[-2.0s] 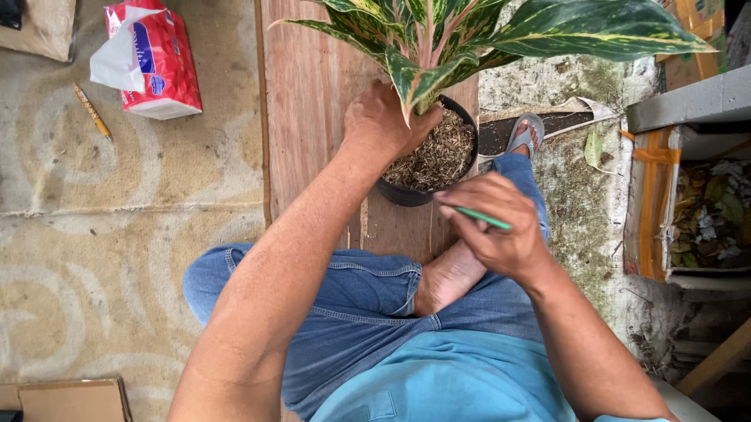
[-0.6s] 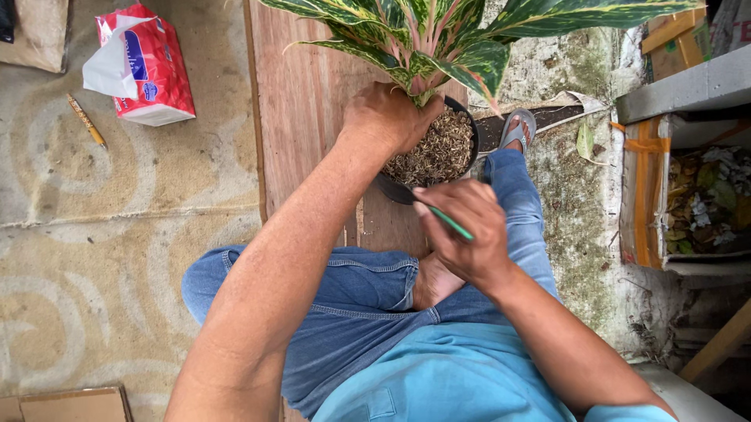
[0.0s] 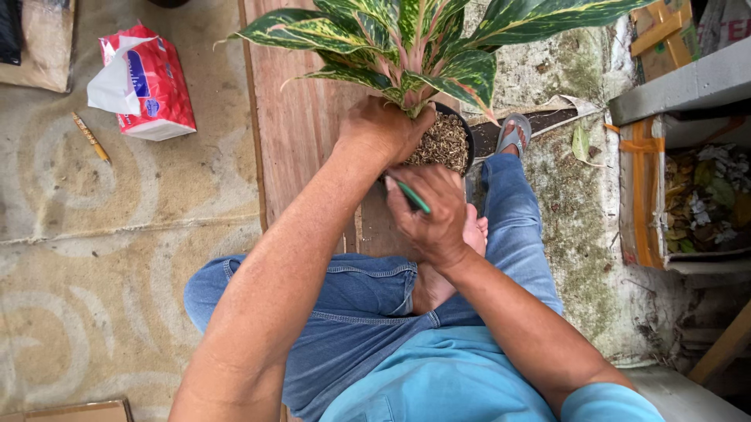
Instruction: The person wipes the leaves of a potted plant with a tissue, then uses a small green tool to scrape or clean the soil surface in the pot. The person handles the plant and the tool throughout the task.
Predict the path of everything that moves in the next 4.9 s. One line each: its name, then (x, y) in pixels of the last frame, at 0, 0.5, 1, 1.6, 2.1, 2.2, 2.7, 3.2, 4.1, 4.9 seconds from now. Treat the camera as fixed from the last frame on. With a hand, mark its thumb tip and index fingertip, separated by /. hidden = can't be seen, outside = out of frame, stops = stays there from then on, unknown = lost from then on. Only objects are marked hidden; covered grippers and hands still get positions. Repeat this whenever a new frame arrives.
variegated plant in black pot: (417, 100) (396, 112) (389, 120) (385, 158) (382, 149) (373, 158) (343, 165) (345, 131) (354, 132) (363, 116)
small green-handled knife: (407, 192) (488, 154) (611, 105) (588, 144) (571, 173) (568, 178) (509, 165) (455, 188) (393, 158) (380, 138)
left hand: (435, 109)/(394, 121) (393, 134)/(392, 127) (390, 138)/(394, 104) (326, 194)/(316, 175) (323, 145)/(313, 137) (323, 162)/(313, 153) (330, 202)/(323, 188) (353, 126)/(339, 107) (362, 92)/(346, 102) (379, 86)/(372, 98)
right hand: (390, 183)/(393, 170) (485, 152)/(476, 149) (585, 92)/(574, 88) (496, 166)/(517, 137) (513, 174)/(519, 157) (526, 161)/(518, 153) (513, 157)/(501, 145) (466, 191)/(459, 177) (421, 157)/(415, 151) (397, 133)/(395, 129)

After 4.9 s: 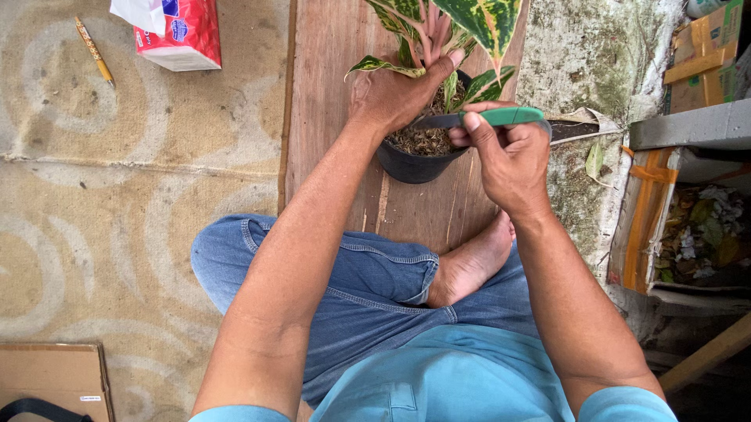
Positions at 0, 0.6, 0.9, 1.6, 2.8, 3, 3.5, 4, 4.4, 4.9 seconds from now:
variegated plant in black pot: (428, 94) (430, 95) (433, 97) (424, 89) (404, 95) (403, 93) (401, 94) (402, 98) (405, 114) (402, 133)
small green-handled knife: (479, 118) (516, 129) (491, 128) (549, 143) (513, 127) (532, 127) stops
left hand: (461, 64)/(439, 76) (460, 58)/(441, 51) (459, 61)/(444, 55) (446, 75)/(434, 80) (409, 85)/(397, 84) (414, 86)/(404, 90) (412, 93)/(403, 97) (419, 98)/(401, 97) (415, 131)/(406, 111) (370, 194)/(371, 174)
right hand: (471, 118)/(466, 113) (490, 128)/(485, 120) (452, 127)/(448, 120) (499, 137)/(494, 128) (497, 129)/(511, 118) (478, 153)/(488, 139) (529, 63)/(527, 49) (481, 75)/(459, 72) (437, 112)/(435, 93) (467, 118)/(463, 100)

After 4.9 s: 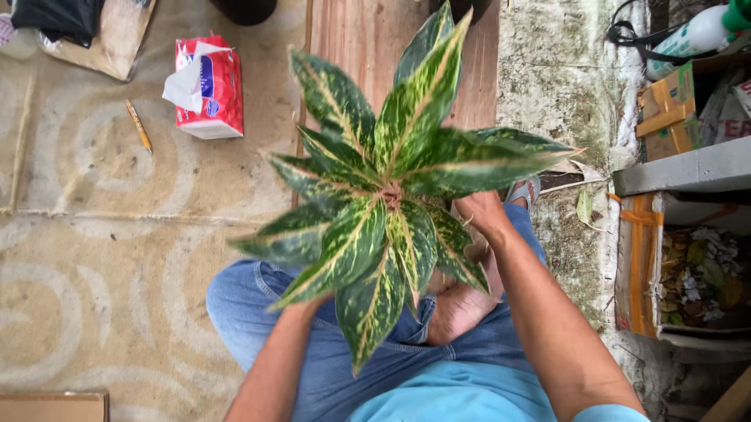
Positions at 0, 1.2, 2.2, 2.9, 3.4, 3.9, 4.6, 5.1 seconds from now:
variegated plant in black pot: (393, 193) (404, 191) (384, 154) (383, 150) (382, 161) (391, 149) (395, 143) outside
left hand: (366, 245)/(367, 229) (385, 210)/(392, 180) (357, 199)/(350, 185) (341, 212)/(345, 206) (322, 207)/(326, 199) (352, 210)/(357, 201) (308, 138)/(306, 131) (318, 114)/(289, 111)
right hand: (447, 180)/(443, 167) (421, 186)/(418, 174) (442, 151)/(443, 140) (442, 172)/(442, 161) (445, 158)/(446, 148) (420, 198)/(418, 191) (399, 164)/(395, 161) (376, 24)/(372, 22)

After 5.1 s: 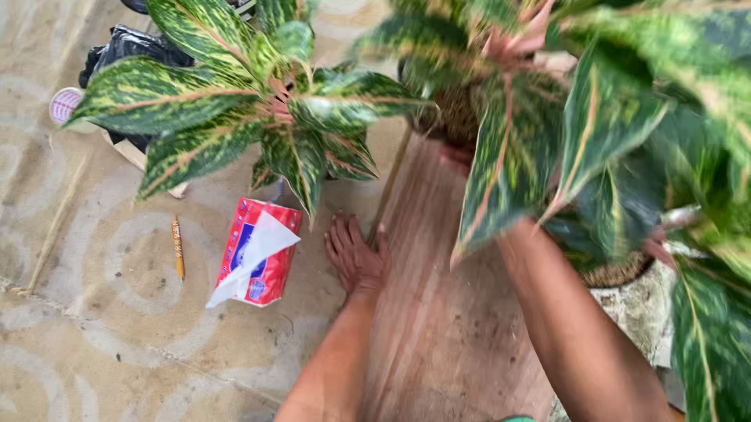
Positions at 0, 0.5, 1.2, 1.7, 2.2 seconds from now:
variegated plant in black pot: (493, 82) (415, 26) (427, 54) (427, 54) hidden
broad-leaved green plant in black pot: (651, 240) (651, 240) (651, 240) (651, 240) (720, 263)
left hand: (381, 231)/(350, 216) (405, 234)/(362, 216) (425, 241)/(389, 221) (418, 261)/(402, 240) outside/(356, 417)
right hand: (480, 165)/(475, 156) (429, 40)/(418, 40) (451, 224)/(439, 219) (679, 313)/(671, 294) (699, 385)/(667, 374)

